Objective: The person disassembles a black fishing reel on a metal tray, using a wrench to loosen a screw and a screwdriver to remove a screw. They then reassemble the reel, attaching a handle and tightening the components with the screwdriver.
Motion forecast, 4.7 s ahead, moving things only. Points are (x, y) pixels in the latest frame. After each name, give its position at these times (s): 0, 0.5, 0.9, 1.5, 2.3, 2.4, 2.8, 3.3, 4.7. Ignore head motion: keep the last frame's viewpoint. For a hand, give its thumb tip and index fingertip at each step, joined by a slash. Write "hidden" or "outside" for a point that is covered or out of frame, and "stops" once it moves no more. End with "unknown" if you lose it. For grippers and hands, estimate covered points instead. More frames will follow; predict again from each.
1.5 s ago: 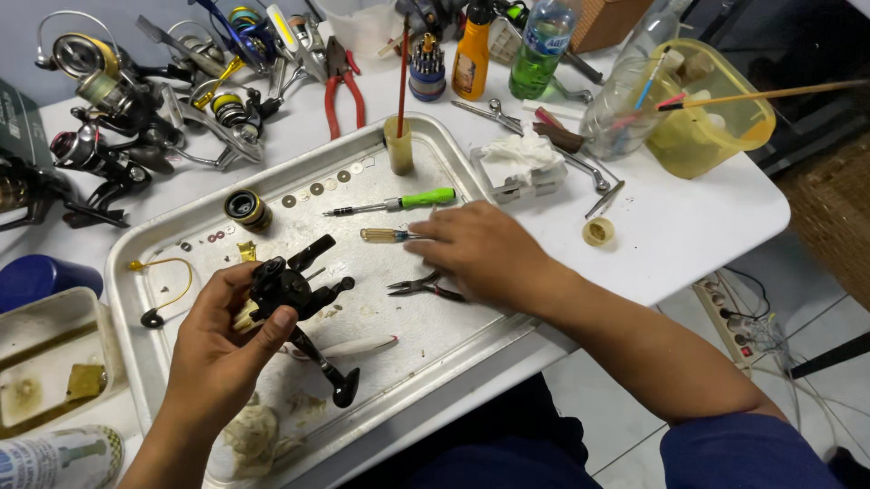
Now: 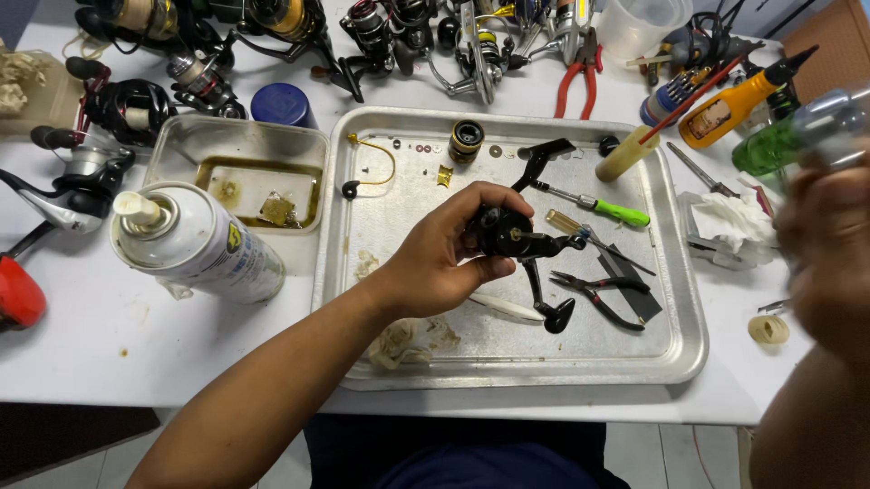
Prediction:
black fishing reel: (508, 231) (499, 222) (499, 227) (492, 225) (511, 244) (513, 253) (514, 248) (508, 247) (506, 251)
chrome offset wrench: (832, 143) (567, 329) (518, 354) (542, 338) (554, 344) (562, 347) (548, 361) (506, 368) (510, 373)
left hand: (514, 267)/(524, 215) (512, 247)/(519, 200) (512, 236)/(511, 203) (506, 238)/(506, 206) (517, 255)/(522, 224) (518, 260)/(525, 234) (521, 262)/(515, 225) (500, 256)/(509, 229) (505, 258)/(501, 234)
right hand: (781, 204)/(776, 181) (569, 269)/(540, 260) (542, 276)/(517, 275) (540, 274)/(512, 273) (557, 296)/(524, 297) (566, 305)/(531, 306) (561, 315)/(527, 316) (536, 314)/(502, 313) (531, 332)/(499, 336)

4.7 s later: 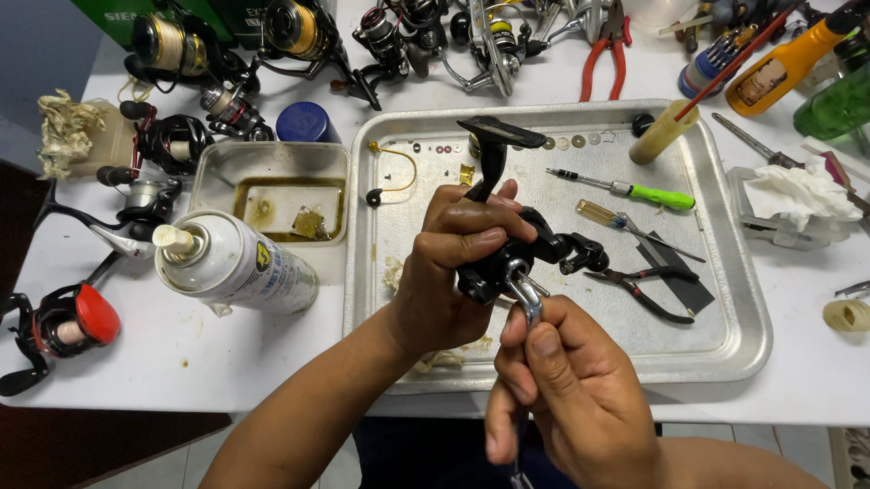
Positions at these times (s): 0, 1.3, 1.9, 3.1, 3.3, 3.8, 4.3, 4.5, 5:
black fishing reel: (506, 258) (493, 255) (491, 252) (507, 259) (504, 261) (503, 266) (505, 263) (503, 264) (431, 195)
chrome offset wrench: (523, 380) (520, 370) (532, 375) (545, 370) (530, 371) (548, 379) (570, 358) (581, 370) (701, 243)
left hand: (509, 263)/(495, 242) (512, 268)/(481, 231) (511, 264)/(480, 233) (516, 269)/(503, 246) (509, 266)/(498, 242) (522, 287)/(494, 242) (522, 292)/(499, 241) (515, 294)/(495, 240) (444, 222)/(416, 176)
right hand: (542, 338)/(511, 342) (571, 349)/(536, 347) (577, 345)/(543, 354) (550, 322)/(531, 338) (544, 331)/(513, 344) (614, 369)/(570, 374) (602, 342)/(567, 358) (622, 350)/(584, 355) (699, 237)/(699, 223)

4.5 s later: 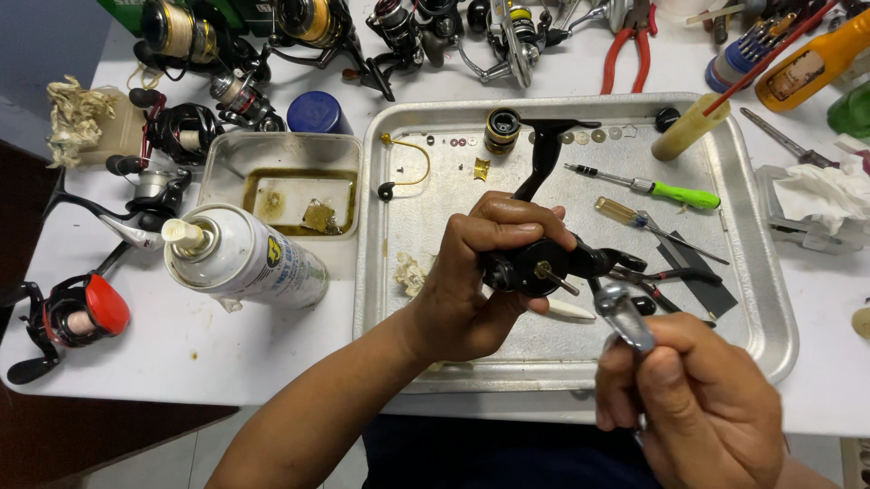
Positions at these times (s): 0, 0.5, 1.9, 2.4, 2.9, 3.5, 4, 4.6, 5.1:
black fishing reel: (536, 264) (459, 187) (455, 169) (414, 148) (415, 151) (440, 168) (451, 189) (456, 195) (457, 190)
chrome offset wrench: (636, 387) (746, 244) (798, 150) (782, 149) (750, 147) stops
left hand: (547, 295)/(528, 237) (473, 217)/(442, 167) (466, 193)/(440, 151) (425, 164)/(404, 135) (428, 172)/(404, 136) (470, 195)/(423, 151) (476, 211)/(432, 174) (480, 208)/(441, 185) (480, 204)/(442, 173)
right hand: (660, 357)/(615, 359) (734, 236)/(734, 222) (794, 150)/(792, 137) (660, 177)/(656, 166) (465, 168)/(460, 154) (571, 109)/(577, 115) (494, 208)/(496, 200) (494, 205)/(493, 191) (497, 193)/(498, 195)

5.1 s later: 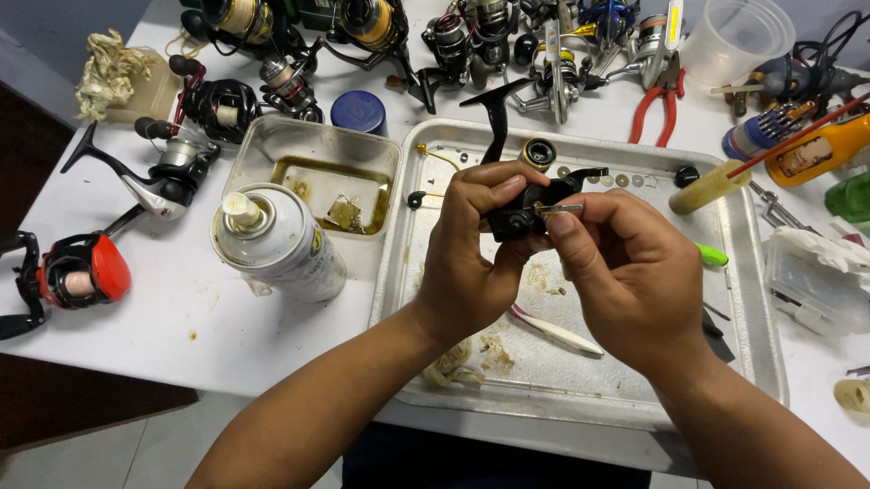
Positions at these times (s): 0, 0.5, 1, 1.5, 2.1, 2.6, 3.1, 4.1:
black fishing reel: (525, 212) (527, 211) (535, 215) (538, 217) (548, 237) (548, 232) (545, 229) (540, 227)
left hand: (541, 228)/(517, 194) (538, 226)/(519, 192) (547, 232)/(527, 206) (551, 233)/(530, 207) (552, 247)/(537, 217) (551, 246)/(539, 216) (548, 242)/(536, 212) (559, 244)/(534, 209)
right hand: (557, 220)/(554, 222) (550, 227)/(552, 225) (560, 235)/(554, 228) (563, 229)/(555, 229) (578, 245)/(585, 241) (579, 241)/(579, 236) (571, 240)/(581, 237) (581, 238)/(582, 238)

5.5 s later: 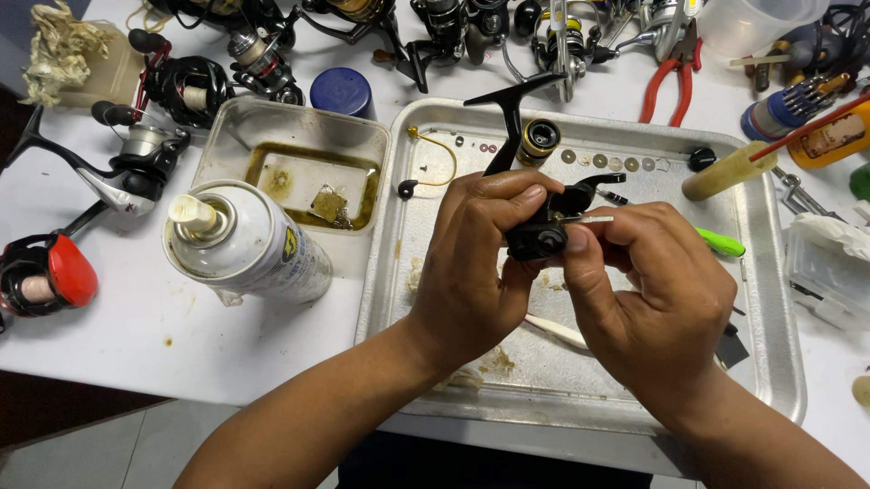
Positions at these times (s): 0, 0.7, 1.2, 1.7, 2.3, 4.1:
black fishing reel: (544, 223) (547, 221) (544, 218) (542, 218) (544, 222) (541, 244)
green-handled screwdriver: (707, 238) (707, 238) (707, 238) (707, 238) (707, 238) (848, 247)
left hand: (548, 234)/(537, 206) (547, 234)/(541, 206) (546, 232)/(538, 204) (547, 231)/(535, 202) (545, 231)/(538, 205) (591, 292)/(570, 234)
right hand: (579, 226)/(583, 236) (573, 225)/(583, 228) (578, 224)/(580, 235) (574, 227)/(578, 226) (576, 224)/(581, 236) outside/(828, 215)

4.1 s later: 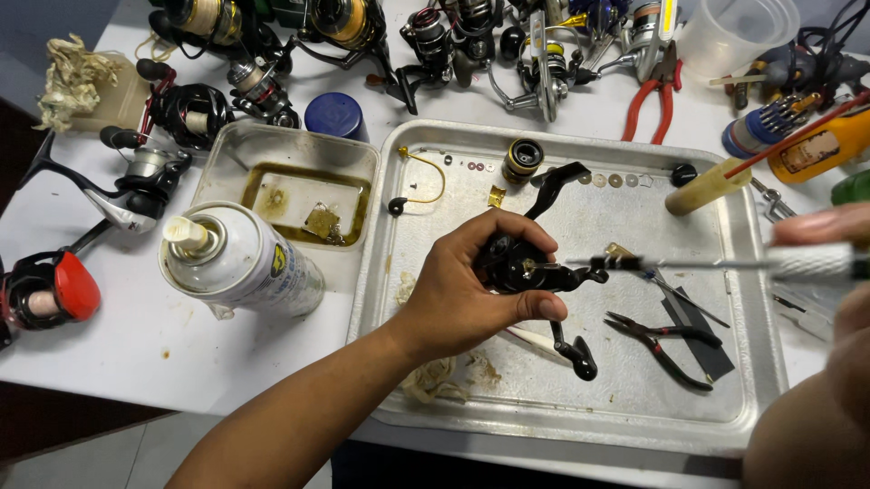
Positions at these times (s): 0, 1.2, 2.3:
green-handled screwdriver: (816, 264) (680, 273) (646, 273)
right hand: (852, 283)/(793, 233) (820, 301)/(775, 233) (775, 349)/(763, 217)

